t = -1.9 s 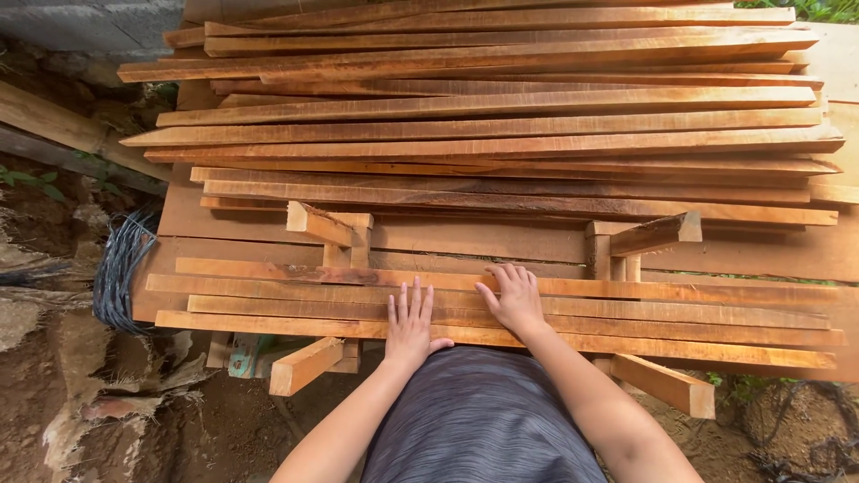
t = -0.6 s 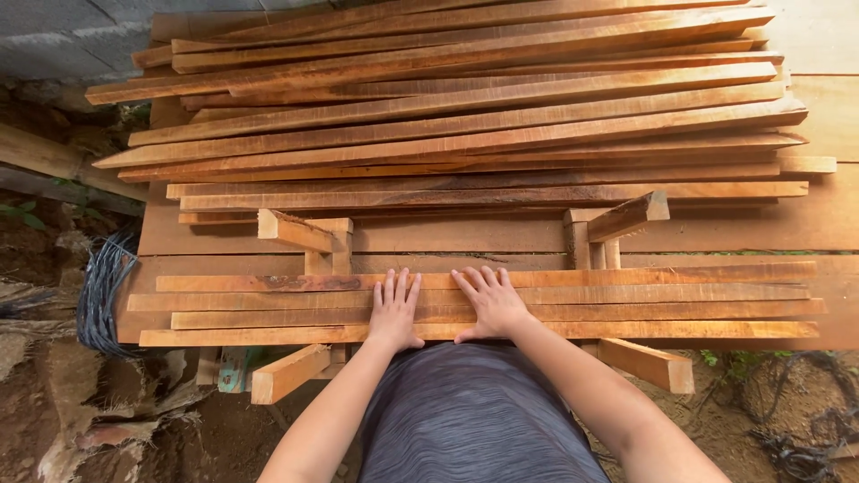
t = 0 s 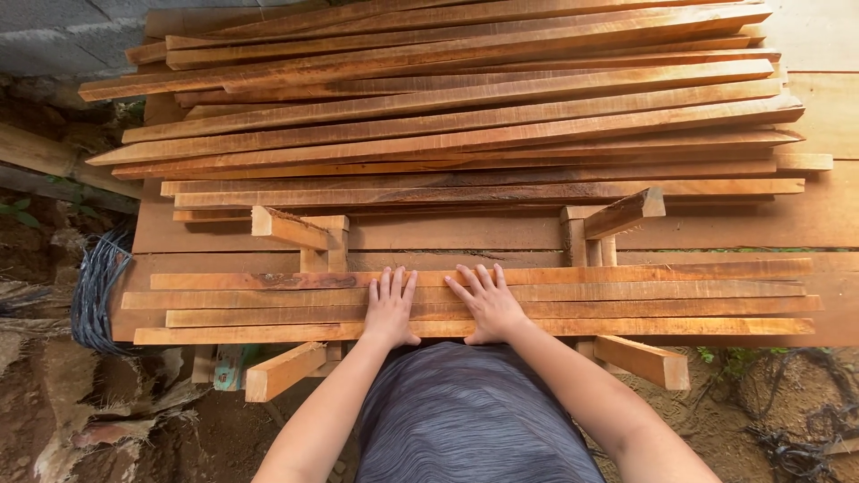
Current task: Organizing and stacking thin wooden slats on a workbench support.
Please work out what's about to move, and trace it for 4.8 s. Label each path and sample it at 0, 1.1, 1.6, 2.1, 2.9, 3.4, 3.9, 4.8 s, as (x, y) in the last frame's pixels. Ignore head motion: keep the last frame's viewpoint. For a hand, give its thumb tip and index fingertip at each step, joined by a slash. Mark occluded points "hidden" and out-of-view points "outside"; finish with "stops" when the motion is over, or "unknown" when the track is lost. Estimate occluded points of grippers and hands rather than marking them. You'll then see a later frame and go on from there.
long pale orange wooden slat: (456, 144) (456, 144) (456, 144) (455, 152) (462, 165) (462, 279) (456, 333) (460, 322)
left hand: (415, 345)/(412, 273) (408, 341)/(392, 275) (414, 253)/(407, 245) (400, 169)/(393, 136) (405, 175)/(405, 146) (398, 294)/(403, 263) (410, 358)/(402, 330) (407, 339)/(408, 317)
right hand: (471, 343)/(450, 278) (465, 340)/(454, 276) (483, 249)/(489, 231) (512, 148)/(526, 113) (515, 166)/(530, 142) (517, 296)/(539, 266) (495, 347)/(507, 325) (492, 337)/(493, 313)

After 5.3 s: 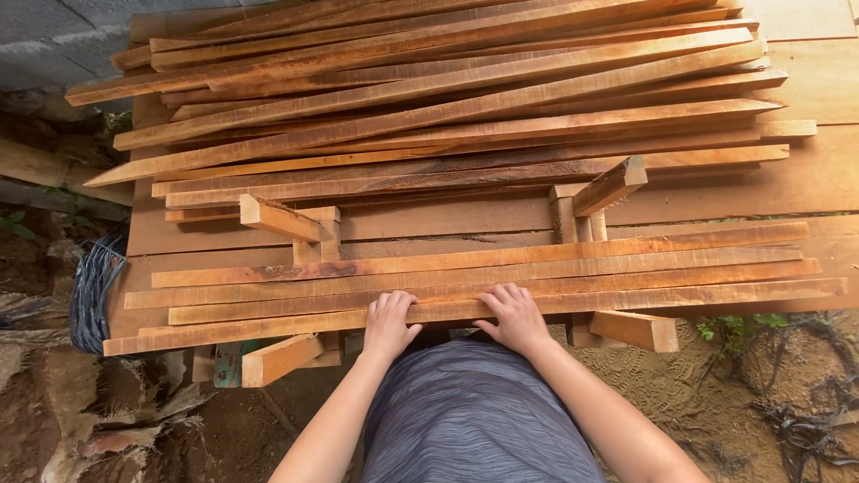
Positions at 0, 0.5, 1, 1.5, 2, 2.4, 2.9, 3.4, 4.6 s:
long pale orange wooden slat: (464, 310) (475, 306) (478, 310) (473, 314) (482, 313) (482, 310) stops
orange wooden slat with tapered ends: (470, 133) (470, 133) (470, 133) (470, 133) (470, 133) (470, 133) (470, 133) (469, 126) (463, 149)
left hand: (416, 329)/(414, 306) (415, 326)/(416, 304) (414, 329)/(416, 308) (430, 330)/(430, 304) (450, 328)/(448, 305) (454, 323)/(447, 301) (418, 189)/(410, 168) (404, 152)/(398, 130) (397, 164)/(393, 143)
right hand: (480, 323)/(480, 298) (491, 318)/(488, 295) (490, 322)/(486, 298) (469, 295)/(478, 270) (452, 283)/(479, 262) (451, 278)/(479, 260) (485, 181)/(494, 159) (502, 145)/(510, 117) (505, 159)/(508, 132)

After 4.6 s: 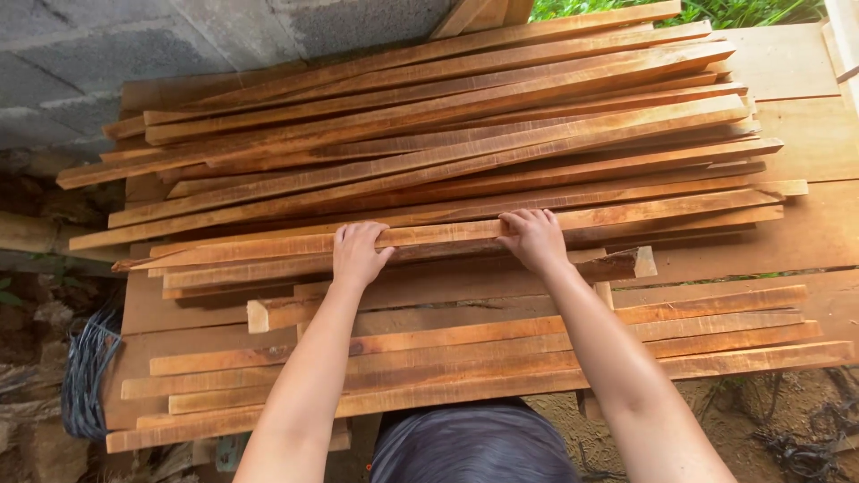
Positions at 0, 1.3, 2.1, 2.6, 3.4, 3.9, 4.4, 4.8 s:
yellowish wooden slat with pointed tip: (423, 176) (455, 277) (466, 367) (468, 377) stops
orange wooden slat with tapered ends: (456, 232) (476, 235) stops
left hand: (391, 250)/(386, 228) (383, 294)/(384, 293) (429, 382)/(422, 357) (431, 389)/(423, 373) (436, 401)/(428, 372) (435, 402)/(427, 376) (436, 403)/(430, 374) (428, 414)/(428, 372)
right hand: (499, 243)/(502, 217) (550, 284)/(556, 251) (498, 379)/(503, 356) (501, 383)/(506, 366) (488, 394)/(505, 367) (489, 400)/(500, 377) (490, 390)/(496, 371) (493, 410)/(490, 363)

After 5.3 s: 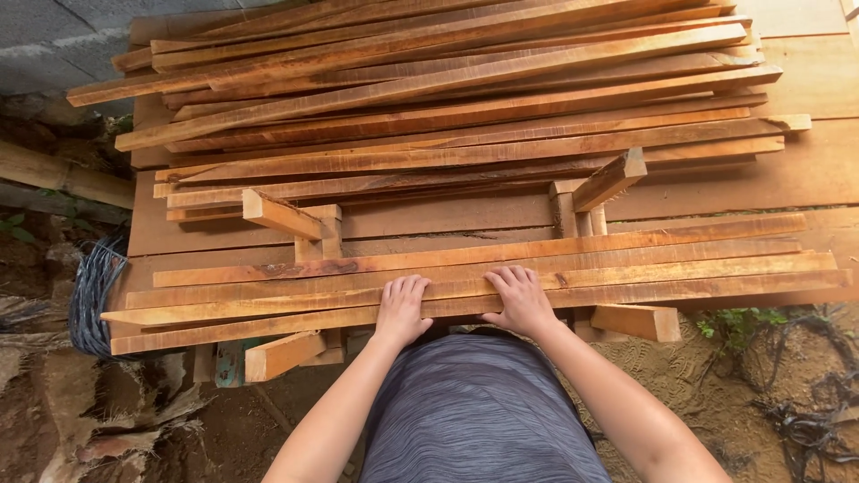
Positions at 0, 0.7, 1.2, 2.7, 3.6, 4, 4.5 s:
yellowish wooden slat with pointed tip: (467, 287) (468, 293) (471, 293) (476, 304) stops
slightly bowed tan wooden slat: (434, 85) (434, 85) (434, 85) (439, 110) (456, 216) (470, 267) (466, 282)
left hand: (425, 322)/(427, 283) (450, 335)/(443, 280) (445, 326)/(444, 284) (387, 131)/(384, 117) (364, 241)/(368, 205) (404, 283)/(407, 262) (410, 293)/(406, 281)
right hand: (488, 319)/(488, 275) (448, 288)/(464, 251) (445, 262)/(470, 254) (509, 104)/(509, 82) (531, 223)/(536, 194) (521, 276)/(524, 253) (507, 283)/(513, 267)

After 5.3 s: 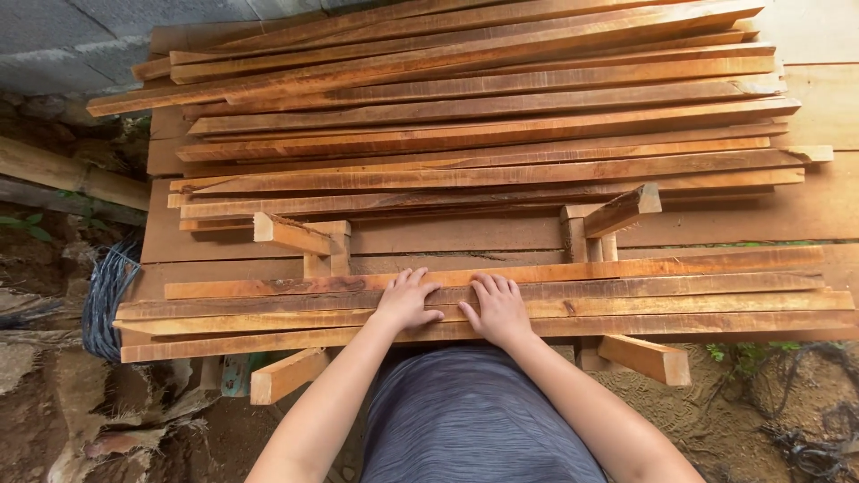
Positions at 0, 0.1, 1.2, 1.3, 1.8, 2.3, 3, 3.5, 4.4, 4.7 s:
left hand: (442, 315)/(438, 283) (441, 315)/(438, 285) (439, 316)/(438, 273) (439, 316)/(438, 275) (439, 317)/(436, 272) (437, 313)/(439, 277) (442, 313)/(439, 284) (442, 344)/(436, 284) stops
right hand: (462, 303)/(472, 282) (463, 304)/(472, 283) (457, 304)/(474, 287) (456, 299)/(472, 283) (464, 308)/(473, 286) (466, 313)/(470, 293) (464, 297)/(467, 285) (446, 285)/(469, 270) (427, 273)/(459, 280) (425, 274)/(455, 282)

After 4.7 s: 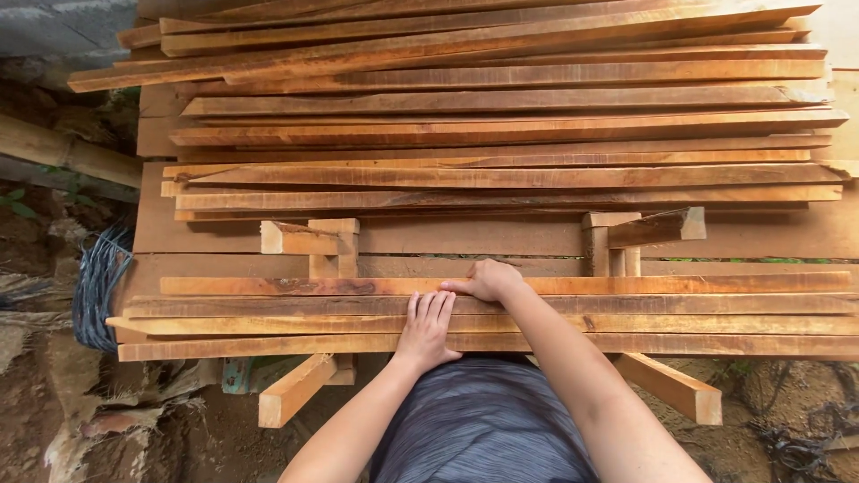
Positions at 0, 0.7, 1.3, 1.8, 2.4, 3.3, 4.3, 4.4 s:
right hand: (443, 285)/(471, 291) (439, 292)/(477, 286) (451, 281)/(473, 285) (452, 285)/(471, 288) (458, 285)/(486, 284) stops

